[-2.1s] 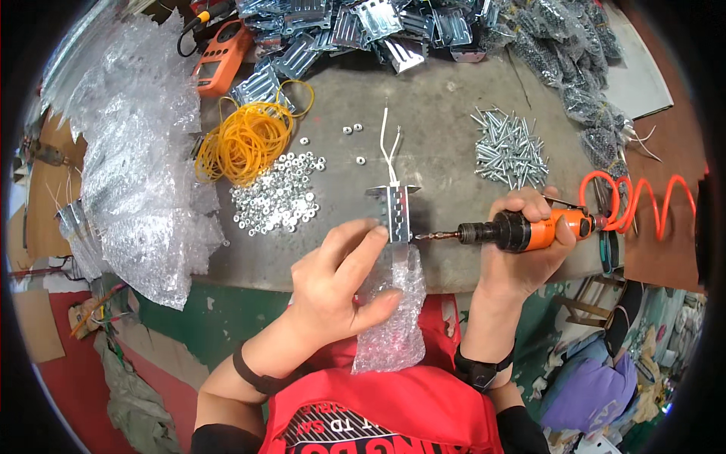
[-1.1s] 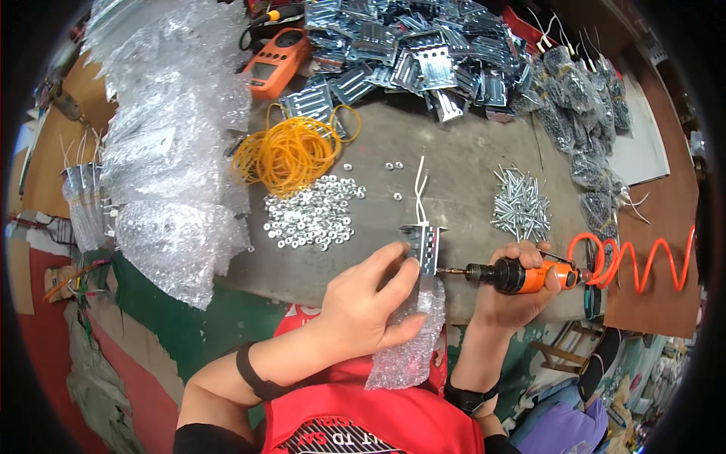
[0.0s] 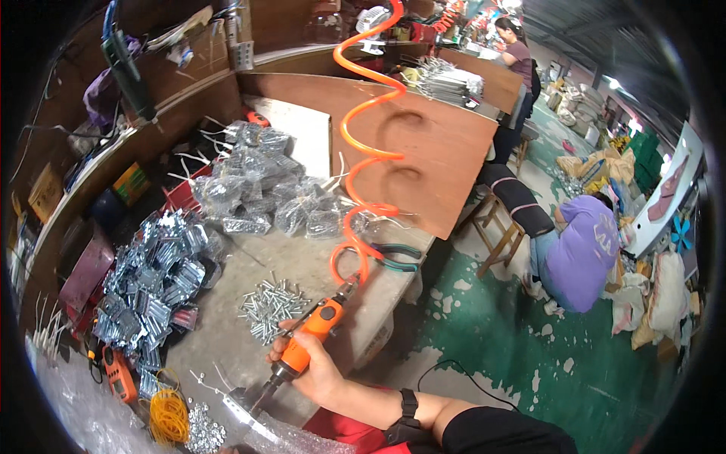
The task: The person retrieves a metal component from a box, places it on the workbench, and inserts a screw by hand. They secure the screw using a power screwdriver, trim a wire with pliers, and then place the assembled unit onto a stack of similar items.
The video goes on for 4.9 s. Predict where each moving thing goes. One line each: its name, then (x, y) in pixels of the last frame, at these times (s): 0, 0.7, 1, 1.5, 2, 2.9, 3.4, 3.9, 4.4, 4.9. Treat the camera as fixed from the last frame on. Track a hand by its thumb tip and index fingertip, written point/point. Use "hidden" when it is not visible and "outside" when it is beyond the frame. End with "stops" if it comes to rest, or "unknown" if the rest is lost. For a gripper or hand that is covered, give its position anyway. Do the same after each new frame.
orange power screwdriver: (304, 343) (298, 359) (314, 342) (313, 348) (314, 348) (315, 352) (306, 356) (313, 354) (313, 344) (313, 351)
left hand: (234, 451)/(229, 450) outside (243, 442)/(238, 439) (255, 426)/(248, 420) (258, 427)/(250, 422) (261, 424)/(256, 424) (262, 424)/(254, 426) (261, 425)/(254, 426) (284, 435)/(251, 420) (284, 435)/(254, 417)
right hand: (298, 334)/(284, 326) (296, 340)/(283, 334) (315, 316)/(300, 310) (317, 320)/(299, 314) (320, 322)/(302, 316) (323, 324)/(308, 319) (312, 333)/(298, 326) (320, 325)/(303, 321) (314, 315)/(297, 310) (313, 322)/(301, 318)

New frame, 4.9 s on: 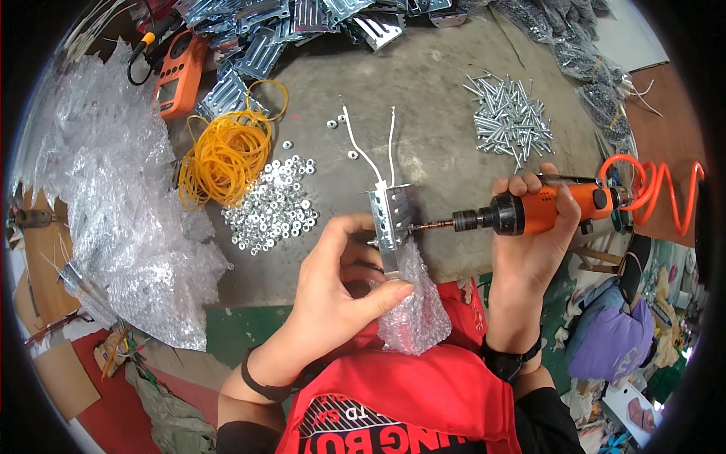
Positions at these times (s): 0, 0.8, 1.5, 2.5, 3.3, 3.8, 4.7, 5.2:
orange power screwdriver: (529, 211) (530, 217) (533, 203) (527, 208) (517, 206) (541, 196) (525, 207) (526, 212)
bubble-wrapped wired component with brackets: (400, 267) (404, 277) (408, 272) (403, 273) (389, 276) (411, 265) (399, 270) (391, 274)
left hand: (410, 286)/(374, 224) (417, 295)/(385, 236) (311, 251)/(309, 244) (374, 256)/(374, 244) (353, 269)/(358, 254) (384, 250)/(375, 243) (366, 261)/(368, 247) (366, 278)/(371, 249)
right hand: (568, 190)/(548, 165) (568, 188)/(543, 164) (563, 179)/(541, 158) (564, 184)/(541, 163) (553, 172)/(524, 159) (563, 164)/(538, 156) (557, 169)/(531, 162) (554, 171)/(530, 169)

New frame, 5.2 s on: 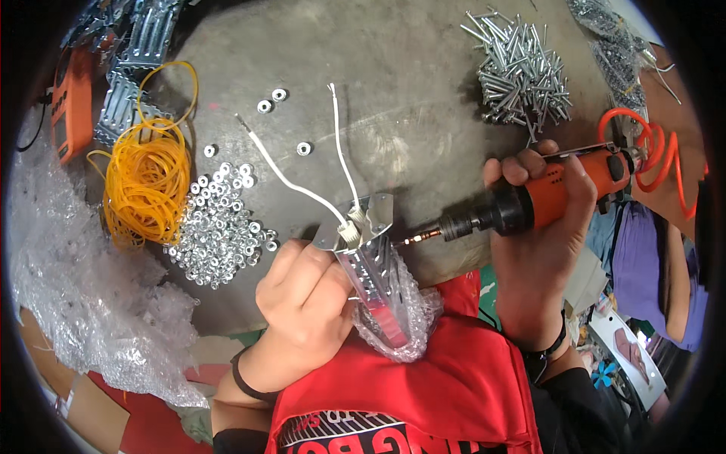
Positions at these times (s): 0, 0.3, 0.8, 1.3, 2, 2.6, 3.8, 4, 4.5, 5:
orange power screwdriver: (539, 201) (544, 205) (539, 192) (623, 149) (607, 137) stops
bubble-wrapped wired component with brackets: (378, 289) (379, 287) (387, 290) (404, 305) (353, 295) (372, 291) (376, 297) (379, 293) (390, 285) (377, 287)
teal-handled pliers: (627, 183) (627, 183) (627, 183) (627, 183) (633, 163) (524, 261) (503, 236) (480, 232) (497, 233) (530, 245)
left hand: (348, 286)/(349, 262) (345, 291)/(348, 268) (342, 272)/(348, 266) (361, 301)/(329, 236) (378, 282)/(361, 260) (394, 287)/(372, 268) (382, 281)/(363, 267) (393, 282)/(358, 264) (387, 270)/(364, 263) (385, 262)/(377, 265)
right hand: (582, 164)/(549, 149) (587, 169)/(553, 153) (579, 161)/(545, 134) (602, 158)/(602, 99) (627, 179)/(641, 154) (527, 273)/(550, 231) (511, 255)/(529, 215) (487, 257)/(504, 218) (499, 253)/(521, 219) (522, 263)/(564, 228)

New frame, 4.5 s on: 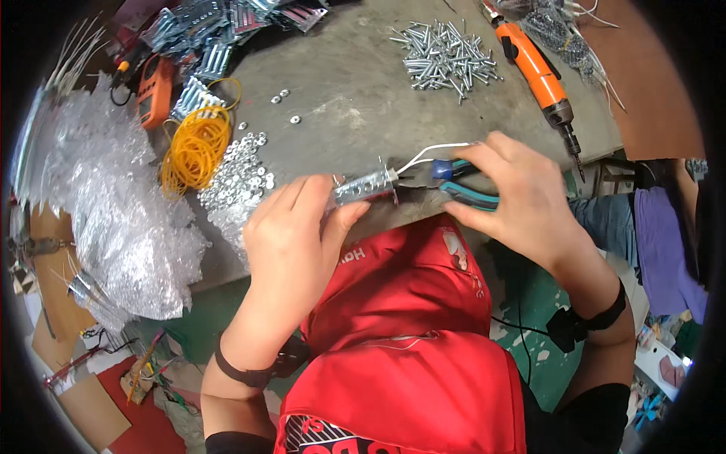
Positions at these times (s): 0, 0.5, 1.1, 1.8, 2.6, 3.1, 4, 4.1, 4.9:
bubble-wrapped wired component with brackets: (336, 195) (334, 198) (361, 217) (391, 78) (242, 172) (211, 204) (229, 229) (228, 235) (479, 153)
teal-handled pliers: (454, 183) (483, 179) (542, 144) (585, 117) stops
left hand: (348, 208)/(325, 193) (346, 199)/(333, 192) (339, 237)/(342, 214) (226, 123)/(266, 71) (273, 215)/(275, 184) (256, 273)/(255, 249) (259, 273)/(242, 225) (262, 276)/(243, 223) (491, 241)/(486, 199)
right hand: (463, 203)/(469, 161) (482, 202)/(500, 144) (557, 116)/(573, 82) (434, 201)/(394, 135) (474, 335)/(468, 320) (451, 360)/(443, 351) (498, 328)/(489, 315) (502, 329)/(493, 316) (650, 275)/(642, 231)

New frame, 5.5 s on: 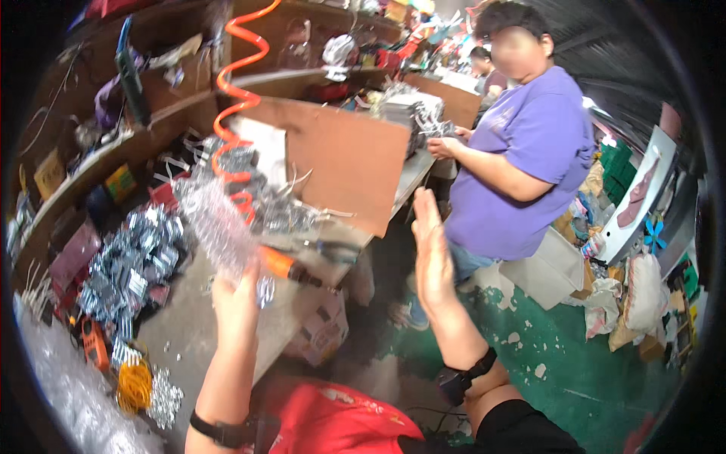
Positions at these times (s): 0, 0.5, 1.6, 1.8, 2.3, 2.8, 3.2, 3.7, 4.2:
bubble-wrapped wired component with brackets: (233, 241) (208, 434) (188, 370) (106, 364) (171, 394) hidden hidden hidden hidden
bubble-wrapped flat wired component: hidden (119, 452) (119, 452) (119, 452) (119, 452) (119, 452) outside outside (83, 420)
yellow rubber band: hidden hidden (161, 391) (126, 416) (159, 407) hidden hidden hidden hidden
left hand: (252, 263)/(251, 254) (224, 453)/(220, 442) (193, 417)/(168, 410) (127, 407)/(113, 384) (132, 427)/(120, 418) unknown
right hand: (455, 222)/(432, 191) (229, 336)/(219, 328) (196, 383)/(171, 376) outside (189, 399)/(165, 392) outside/(107, 451) outside/(107, 441) outside/(106, 449) (82, 410)/(90, 412)

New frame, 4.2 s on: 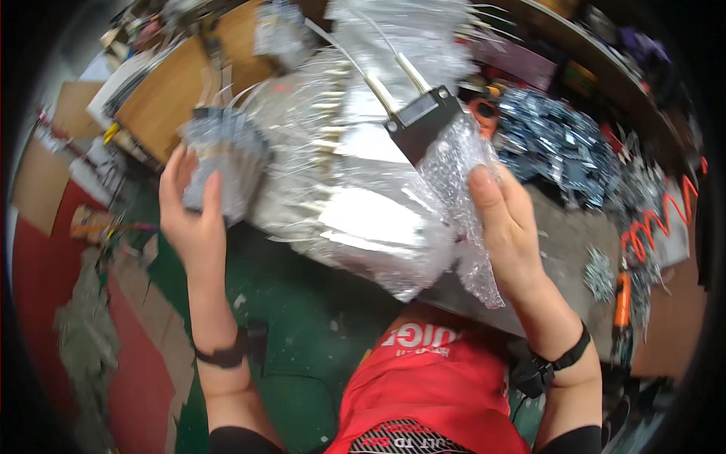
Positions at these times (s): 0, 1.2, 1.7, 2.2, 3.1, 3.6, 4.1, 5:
bubble-wrapped flat wired component: (448, 165) (528, 297) (551, 327) (539, 304) (559, 322) (552, 329) (556, 323) (560, 332)
ribbed metal bracket plate: hidden (603, 221) (581, 284) (543, 253) (570, 278) (568, 278) (565, 271) (568, 291)
silver screw: hidden hidden hidden (600, 294) (581, 298) hidden hidden hidden
left hand: (218, 174)/(185, 147) (532, 269)/(527, 264) (564, 307)/(560, 304) (535, 253)/(544, 273) (565, 278)/(568, 297) (565, 307)/(564, 299) (564, 306)/(563, 289) (557, 156)/(561, 146)
right hand: (479, 168)/(451, 169) (612, 232)/(610, 220) (579, 284)/(589, 266) (601, 294)/(605, 293) (581, 303)/(590, 296) (576, 296)/(576, 279) (553, 318)/(573, 282) (550, 326)/(576, 286)

